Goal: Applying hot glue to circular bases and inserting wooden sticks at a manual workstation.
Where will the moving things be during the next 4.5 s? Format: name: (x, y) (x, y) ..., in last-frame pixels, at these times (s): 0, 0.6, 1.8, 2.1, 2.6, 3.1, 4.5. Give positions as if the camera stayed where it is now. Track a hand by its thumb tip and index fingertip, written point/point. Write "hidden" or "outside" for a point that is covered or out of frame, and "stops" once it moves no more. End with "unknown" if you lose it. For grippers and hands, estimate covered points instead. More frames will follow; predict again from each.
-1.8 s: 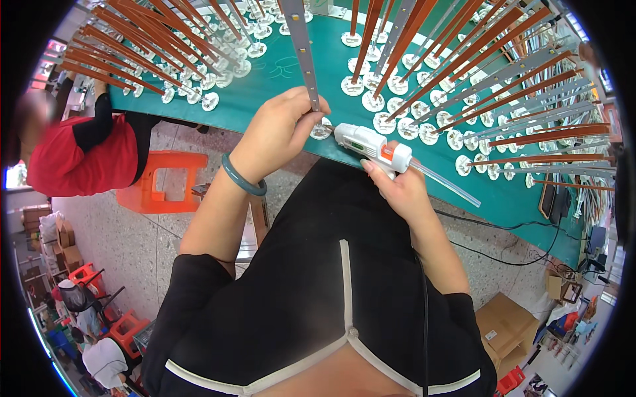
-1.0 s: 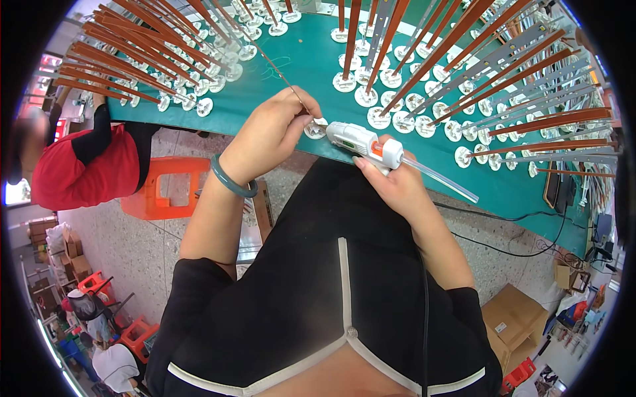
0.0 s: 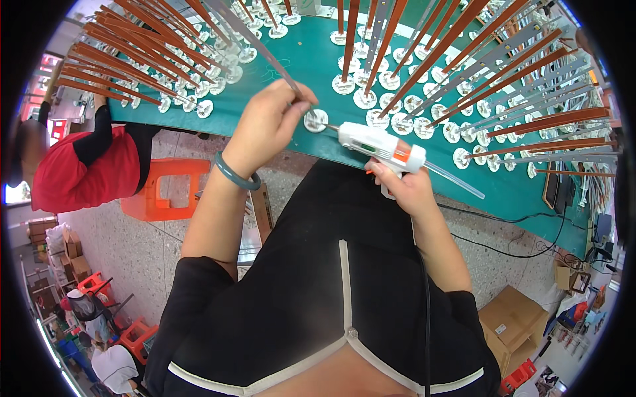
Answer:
white hot glue gun: (381, 147) (396, 148) (395, 148) (394, 150) (395, 149) (395, 152) (359, 145)
brown and grey strip on round white base: (271, 61) (330, 14) (330, 27) stops
brown and grey strip on round white base: hidden hidden outside outside (274, 13) (267, 50) hidden
left hand: (302, 104)/(312, 100) (328, 32)/(330, 28) (278, 11)/(274, 13) (282, 11)/(271, 14) (285, 35)/(273, 32) (307, 106)/(307, 99) unknown
right hand: (372, 168)/(374, 153) (388, 167)/(384, 143) (386, 169)/(383, 144) (384, 172)/(383, 145) (385, 171)/(383, 144) (384, 173)/(384, 148) (354, 161)/(365, 154)

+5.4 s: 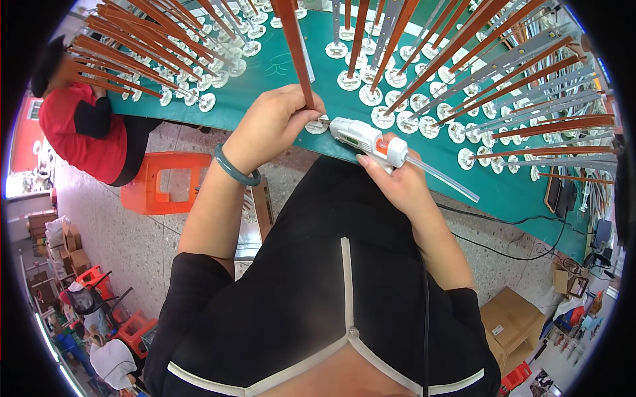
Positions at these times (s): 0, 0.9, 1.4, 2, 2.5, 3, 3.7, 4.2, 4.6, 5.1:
white hot glue gun: (369, 142) (362, 144) (361, 143) (360, 143) (364, 145) (428, 164) stops
brown and grey strip on round white base: (297, 55) (289, 80) (290, 81) (286, 82) (284, 66) (347, 38) (352, 27) stops
brown and grey strip on round white base: hidden hidden hidden hidden hidden outside outside outside (273, 4) (277, 19)
left hand: (313, 112)/(317, 108) (305, 113)/(309, 112) (303, 112)/(310, 111) (303, 114)/(308, 112) (308, 112)/(312, 110) (346, 89)/(349, 83) (289, 40)/(302, 26) outside outside outside
right hand: (361, 158)/(372, 152) (358, 160)/(370, 156) (357, 159)/(370, 152) (356, 160)/(371, 154) (359, 163)/(371, 154) (413, 182)/(414, 154) stops

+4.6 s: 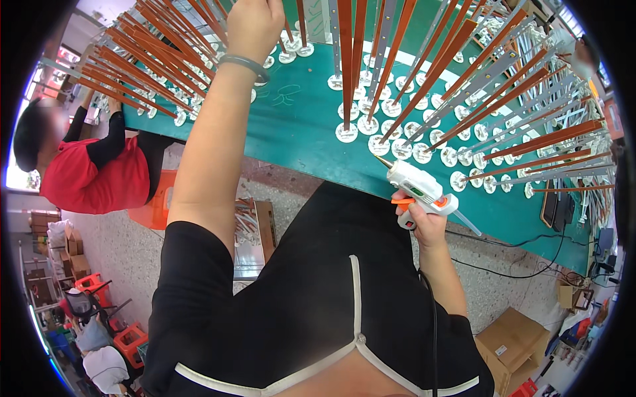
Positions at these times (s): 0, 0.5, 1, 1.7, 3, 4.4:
white hot glue gun: (420, 189) (421, 188) (424, 190) (420, 191) (418, 193) (468, 244)
brown and grey strip on round white base: (281, 40) (284, 55) (284, 57) (291, 42) (274, 45) (274, 45)
brown and grey strip on round white base: (425, 86) (425, 86) (450, 190) (448, 196) (447, 201) (502, 135)
left hand: outside outside/(266, 6) (313, 89)/(312, 83) (314, 57)/(316, 49) (285, 35)/(265, 29) (445, 166)/(444, 161)
right hand: (409, 204)/(405, 179) (410, 204)/(406, 177) (414, 207)/(410, 178) (408, 208)/(408, 177) (407, 210)/(407, 179) (460, 259)/(455, 228)

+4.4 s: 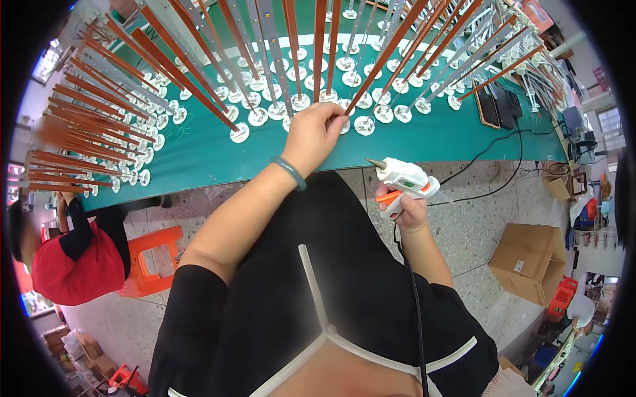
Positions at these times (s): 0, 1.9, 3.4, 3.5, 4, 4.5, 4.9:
white hot glue gun: (405, 180) (373, 163) (338, 148) (337, 149) (321, 159) (284, 160) (274, 156)
brown and grey strip on round white base: (165, 88) (165, 88) (165, 88) (165, 88) (151, 138) (203, 117) (212, 110)
left hand: (343, 118)/(341, 114) (225, 317)/(224, 308) (176, 186)/(161, 171) (173, 134)/(154, 122) (191, 140)/(191, 133) (219, 153)/(213, 151) (220, 152)/(213, 151)
right hand: (402, 198)/(385, 170) (374, 184)/(355, 149) (336, 169)/(322, 148) (332, 171)/(320, 149) (319, 179)/(310, 154) (283, 178)/(285, 166) (271, 172)/(286, 167)

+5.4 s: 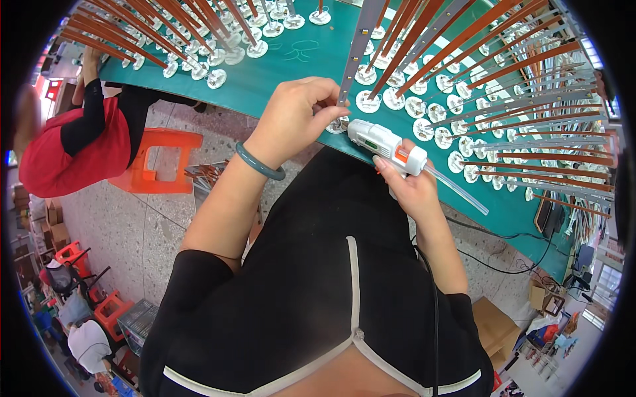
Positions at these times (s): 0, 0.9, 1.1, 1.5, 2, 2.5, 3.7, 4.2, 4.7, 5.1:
white hot glue gun: (386, 146) (386, 146) (387, 147) (395, 151) (384, 150) (381, 147) (381, 150) (381, 151) (448, 181) (462, 181)
brown and grey strip on round white base: (355, 55) (351, 55) (353, 55) (327, 54) (317, 52) (323, 53) (320, 52) (314, 53) (329, 53) (433, 61)
left hand: (345, 109)/(332, 103) (341, 110)/(336, 102) (344, 110)/(335, 102) (336, 115)/(341, 112) (329, 112)/(339, 110) (332, 113)/(340, 111) (331, 113)/(339, 110) (333, 113)/(336, 108) (366, 120)/(365, 113) (405, 120)/(405, 108)
right hand: (376, 160)/(389, 162) (374, 160)/(389, 164) (377, 161)/(388, 159) (384, 167)/(393, 165) (375, 164)/(386, 162) (373, 162)/(385, 159) (371, 165)/(388, 161) (372, 166)/(390, 164) (436, 194)/(429, 166) (459, 197)/(443, 174)

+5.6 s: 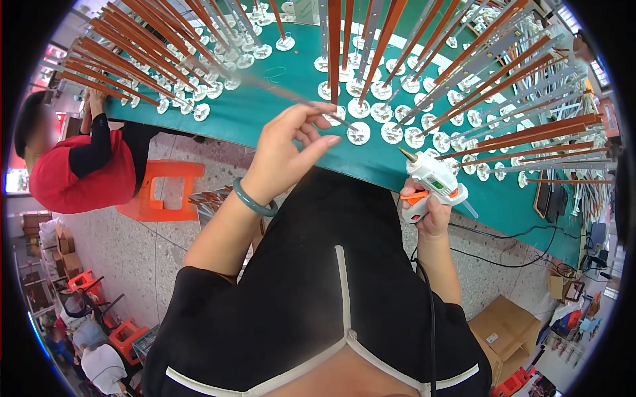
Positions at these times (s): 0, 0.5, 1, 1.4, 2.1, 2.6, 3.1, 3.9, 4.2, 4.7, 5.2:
white hot glue gun: (434, 179) (438, 179) (437, 179) (437, 178) (438, 179) (438, 178) (439, 179) (455, 167) (431, 130) (418, 125) (425, 117)
brown and grey strip on round white base: (293, 96) (398, 63) (396, 62) (377, 61) (371, 59) (359, 61) (397, 69) (397, 69) (368, 122) (370, 154) (371, 146)
left hand: (334, 141)/(333, 110) (368, 120)/(367, 110) (364, 128)/(362, 111) (352, 128)/(347, 127) (355, 107)/(352, 103) (357, 100)/(356, 95) (349, 156)/(345, 152) (348, 151)/(347, 151) (341, 129)/(346, 139) (316, 98)/(327, 107) (229, 242)/(229, 237)
right hand: (431, 198)/(415, 171) (435, 201)/(420, 168) (434, 199)/(418, 172) (433, 198)/(418, 171) (433, 198)/(418, 178) (432, 197)/(419, 177) (433, 199)/(419, 179) (448, 205)/(436, 116) (423, 174)/(412, 78) (390, 160)/(394, 99) (395, 151)/(402, 97)

